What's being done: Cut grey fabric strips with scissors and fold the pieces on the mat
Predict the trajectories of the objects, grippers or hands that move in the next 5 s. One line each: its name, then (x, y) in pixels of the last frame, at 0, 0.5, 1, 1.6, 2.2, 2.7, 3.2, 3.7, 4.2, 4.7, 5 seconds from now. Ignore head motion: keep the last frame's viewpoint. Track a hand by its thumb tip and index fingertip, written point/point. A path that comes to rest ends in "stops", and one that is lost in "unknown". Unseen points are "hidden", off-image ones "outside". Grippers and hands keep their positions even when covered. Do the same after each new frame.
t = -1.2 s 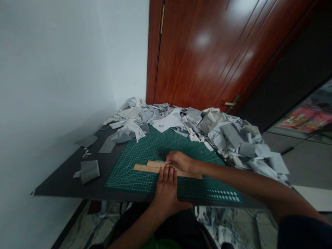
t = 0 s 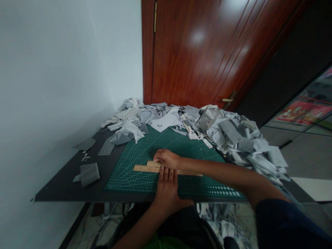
wooden ruler: (159, 169) (161, 170) (163, 170) (163, 169) (163, 170) (163, 169) (163, 171) (167, 169) (166, 170) (167, 170) (171, 170)
wooden ruler: (155, 164) (155, 164) (155, 164) (155, 164) (155, 164) (155, 164) (155, 164) (155, 164) (155, 164) (155, 164) (178, 165)
pink tailor's chalk: (170, 163) (170, 163) (185, 162) (182, 162) (189, 159) (187, 163) (198, 160) (209, 156) (181, 168) stops
left hand: (194, 203)/(175, 170) (194, 203)/(176, 168) (194, 202)/(177, 168) (193, 202)/(176, 168) (190, 201)/(177, 168) (191, 202)/(177, 168) (195, 206)/(177, 170) (192, 201)/(178, 167) (191, 201)/(178, 168) (188, 190)/(177, 168) (169, 170)/(173, 166)
right hand: (157, 160)/(155, 164) (173, 161)/(171, 165) (186, 160)/(184, 164) (183, 162)/(181, 165) (192, 157)/(190, 159) (188, 162)/(187, 163) (184, 172)/(181, 175) (208, 155)/(207, 154) (181, 169)/(176, 169) (182, 168)/(180, 170) (182, 169)/(180, 170)

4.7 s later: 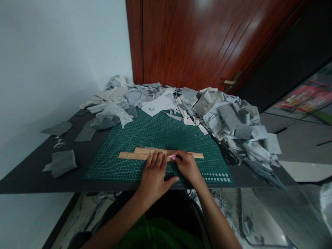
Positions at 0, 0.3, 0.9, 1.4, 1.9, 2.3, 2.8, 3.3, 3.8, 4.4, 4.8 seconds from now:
left hand: (178, 179)/(168, 156) (157, 158)/(163, 154) (152, 160)/(160, 163) (154, 157)/(160, 161) (153, 158)/(160, 162) stops
right hand: (172, 156)/(170, 158) (172, 156)/(170, 158) (176, 156)/(173, 156) (183, 165)/(176, 164) (184, 166)/(176, 163) (184, 165)/(176, 164) (183, 163)/(176, 165) (175, 163)/(168, 164) (173, 164)/(168, 166) (182, 165)/(174, 165) (182, 164)/(175, 165)

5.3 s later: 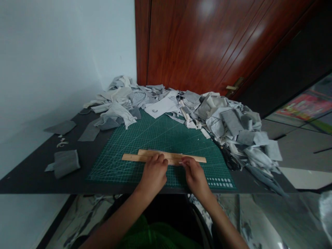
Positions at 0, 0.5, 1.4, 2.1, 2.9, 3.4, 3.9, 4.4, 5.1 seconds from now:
pink tailor's chalk: (182, 163) (180, 164) (178, 164) (159, 161) hidden hidden hidden hidden hidden
left hand: (162, 167)/(166, 167) (179, 181)/(168, 163) (152, 162)/(164, 162) (157, 149)/(161, 152) (143, 146)/(159, 154) (142, 146)/(160, 154) (139, 146)/(159, 154) stops
right hand: (186, 164)/(183, 164) (184, 165)/(180, 165) (181, 165)/(176, 165) (161, 162)/(157, 163) (154, 165)/(147, 167) (157, 166)/(149, 165) (155, 165)/(149, 165) (150, 165)/(145, 164) (153, 167)/(151, 166)

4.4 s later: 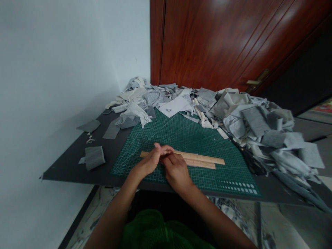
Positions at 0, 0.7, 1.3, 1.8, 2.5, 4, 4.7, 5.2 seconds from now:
wooden ruler: (179, 160) (179, 161) (179, 160) (178, 160) (179, 158) (210, 135) (211, 137) (211, 137)
wooden ruler: (190, 156) (190, 156) (190, 156) (189, 156) (187, 154) (218, 139) (222, 145) (222, 145)
pink tailor's chalk: hidden hidden hidden (203, 151) (210, 145) stops
grey fabric strip: hidden hidden hidden hidden (186, 163) (182, 153) (185, 159) (181, 156)
black scissors: (254, 163) (254, 163) (254, 163) (254, 163) (254, 163) (254, 163) (243, 153) (243, 157)
left hand: (156, 142)/(175, 152) (157, 143)/(175, 153) (157, 143)/(175, 152) (162, 144)/(175, 154) (171, 154)/(174, 148) (181, 165)/(181, 159) (189, 167)/(187, 160) (176, 153)/(172, 157)
right hand: (166, 162)/(161, 161) (169, 165)/(166, 163) (174, 164)/(165, 163) (205, 151)/(203, 153) (207, 167)/(204, 159) (240, 150)/(237, 146) (247, 161)/(246, 154) (247, 169)/(241, 154)

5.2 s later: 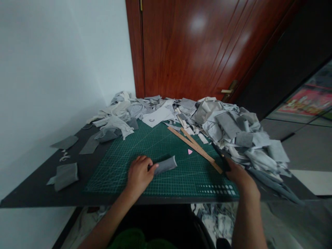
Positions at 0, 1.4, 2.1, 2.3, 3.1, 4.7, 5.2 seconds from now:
grey fabric strip: (161, 166) (153, 167) (153, 168) stops
black scissors: (224, 160) (228, 188) (191, 223) (187, 233) (184, 230) stops
left hand: (156, 164)/(152, 168) (160, 184)/(165, 180) (160, 195)/(167, 187) (161, 196)/(167, 188) (161, 194)/(169, 186) (161, 194)/(168, 189) (159, 191)/(167, 189)
right hand: (229, 173)/(223, 158) (236, 191)/(226, 190) outside/(189, 235) outside/(189, 248) outside/(182, 239) outside/(184, 239) outside/(184, 239)

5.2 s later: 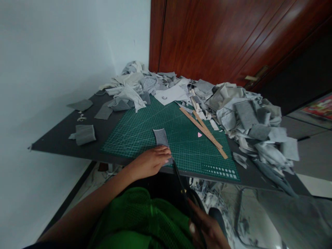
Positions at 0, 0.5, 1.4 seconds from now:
right hand: (191, 225)/(183, 201) (187, 228)/(182, 201) (190, 217)/(182, 197)

